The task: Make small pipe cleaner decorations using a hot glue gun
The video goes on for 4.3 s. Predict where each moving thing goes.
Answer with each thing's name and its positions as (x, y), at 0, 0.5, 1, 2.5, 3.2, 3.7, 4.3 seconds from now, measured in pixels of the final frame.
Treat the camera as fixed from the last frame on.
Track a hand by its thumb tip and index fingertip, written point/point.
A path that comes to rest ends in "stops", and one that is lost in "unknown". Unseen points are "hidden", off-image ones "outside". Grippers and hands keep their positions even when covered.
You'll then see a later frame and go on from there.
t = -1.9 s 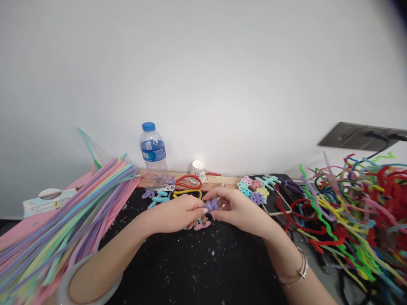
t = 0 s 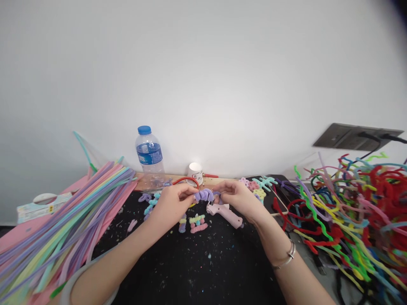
purple pipe cleaner: (206, 195) (208, 197) (209, 187) (208, 196) (208, 195) (213, 183) (215, 182)
left hand: (197, 196)/(202, 196) (197, 198)/(202, 201) (187, 188)/(191, 191) (178, 197)/(181, 199) (181, 193)/(182, 196) (177, 191)/(179, 189) (182, 195)/(182, 195)
right hand: (223, 200)/(211, 193) (219, 199)/(211, 196) (232, 193)/(226, 189) (236, 189)/(235, 190) (233, 196)/(237, 198) (249, 172)/(254, 179) (246, 170)/(252, 178)

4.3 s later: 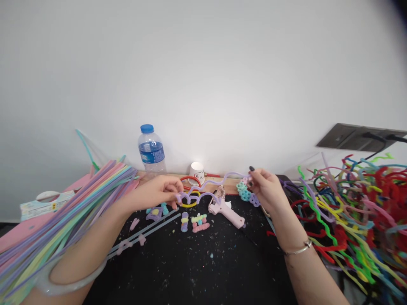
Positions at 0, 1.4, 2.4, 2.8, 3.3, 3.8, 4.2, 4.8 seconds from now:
purple pipe cleaner: (200, 196) (192, 227) (205, 210) (204, 202) (201, 198) (203, 204) (208, 208) (194, 218)
left hand: (185, 195)/(184, 195) (209, 205)/(210, 209) (212, 211)/(215, 211) (215, 209)/(215, 201) (213, 203)/(211, 208) (208, 193)/(210, 195) (216, 212)/(210, 214) (212, 210)/(208, 213)
right hand: (249, 170)/(254, 178) (218, 199)/(222, 204) (218, 204)/(216, 204) (217, 195)/(216, 197) (215, 194)/(214, 195) (216, 194)/(215, 195) (214, 198)/(215, 198) (210, 202)/(201, 203)

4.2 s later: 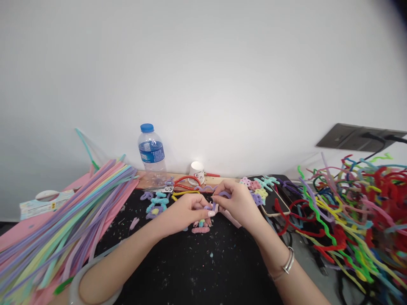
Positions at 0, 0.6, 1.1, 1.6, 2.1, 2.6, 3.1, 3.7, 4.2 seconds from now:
purple pipe cleaner: (208, 208) (194, 217) (196, 215) (199, 213) (205, 210) (206, 210) (204, 211) (204, 207) (207, 205)
left hand: (216, 211)/(210, 214) (212, 210)/(208, 212) (212, 206)/(209, 206) (213, 211)/(211, 210) (212, 218)/(209, 217) (212, 218)/(203, 217) (208, 218)/(206, 218) (209, 214)/(211, 216) (214, 210)/(211, 209)
right hand: (214, 197)/(215, 197) (210, 201)/(202, 202) (212, 199)/(206, 202) (213, 209)/(216, 204) (220, 206)/(213, 207) (210, 204)/(214, 209) (205, 204)/(213, 214) (209, 202)/(211, 212) (211, 199)/(212, 201)

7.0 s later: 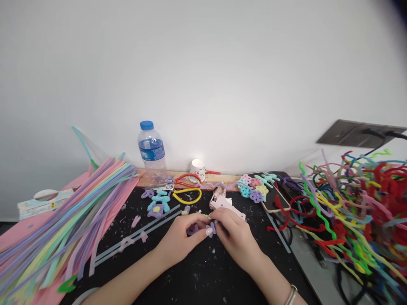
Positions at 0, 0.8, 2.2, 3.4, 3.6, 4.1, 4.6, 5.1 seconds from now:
purple pipe cleaner: (205, 227) (207, 225) (208, 218) (203, 226) (203, 226) (203, 227) (205, 216) (202, 220)
left hand: (210, 229)/(212, 226) (207, 229)/(211, 219) (199, 214)/(202, 210) (206, 228)/(208, 214) (207, 230)/(209, 214) (209, 233)/(210, 215) (199, 212)/(199, 205) (209, 230)/(204, 211)
right hand: (218, 223)/(207, 220) (213, 222)/(210, 220) (220, 215)/(218, 212) (213, 226)/(208, 222) (212, 227)/(208, 223) (212, 230)/(209, 225) (220, 218)/(218, 216) (216, 228)/(211, 223)

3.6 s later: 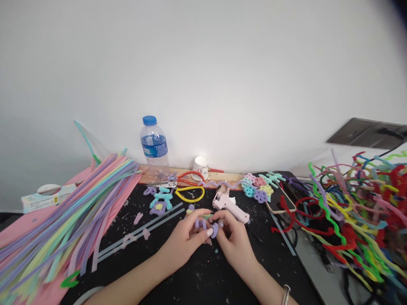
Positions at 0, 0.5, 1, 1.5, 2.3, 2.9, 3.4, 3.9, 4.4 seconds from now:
purple pipe cleaner: (206, 225) (206, 226) (209, 215) (205, 219) (208, 216) (214, 223) (208, 227) (206, 224) (204, 225)
left hand: (210, 229)/(212, 213) (212, 233)/(213, 214) (202, 211)/(202, 203) (212, 230)/(207, 209) (193, 202)/(198, 199) (210, 229)/(212, 215) (214, 231)/(215, 228) (211, 226)/(211, 222) (211, 228)/(210, 226)
right hand: (216, 227)/(211, 222) (215, 229)/(213, 224) (224, 218)/(222, 216) (219, 227)/(214, 222) (224, 211)/(221, 210) (227, 208)/(231, 213) (216, 224)/(212, 225) (215, 221)/(216, 224) (215, 226)/(215, 228)

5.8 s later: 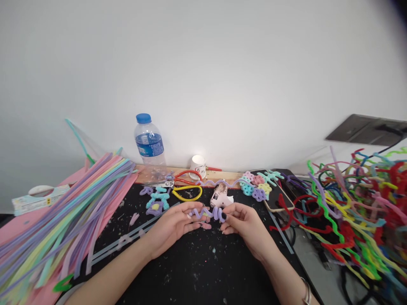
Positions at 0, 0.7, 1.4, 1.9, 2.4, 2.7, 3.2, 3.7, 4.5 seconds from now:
purple pipe cleaner: (207, 213) (210, 224) (208, 229) (207, 227) (208, 233) stops
left hand: (194, 214)/(204, 205) (203, 226)/(211, 216) (208, 231)/(211, 223) (201, 228)/(204, 225) (211, 235)/(209, 224) (211, 232)/(207, 225) (210, 232)/(207, 222) (211, 235)/(208, 226) (208, 230)/(206, 226)
right hand: (221, 215)/(225, 214) (224, 222)/(221, 219) (215, 226)/(211, 227) (217, 221)/(214, 222) (217, 225)/(212, 231) (217, 228)/(209, 231) (217, 225)/(209, 230) (216, 228)/(213, 223) (218, 229)/(219, 231)

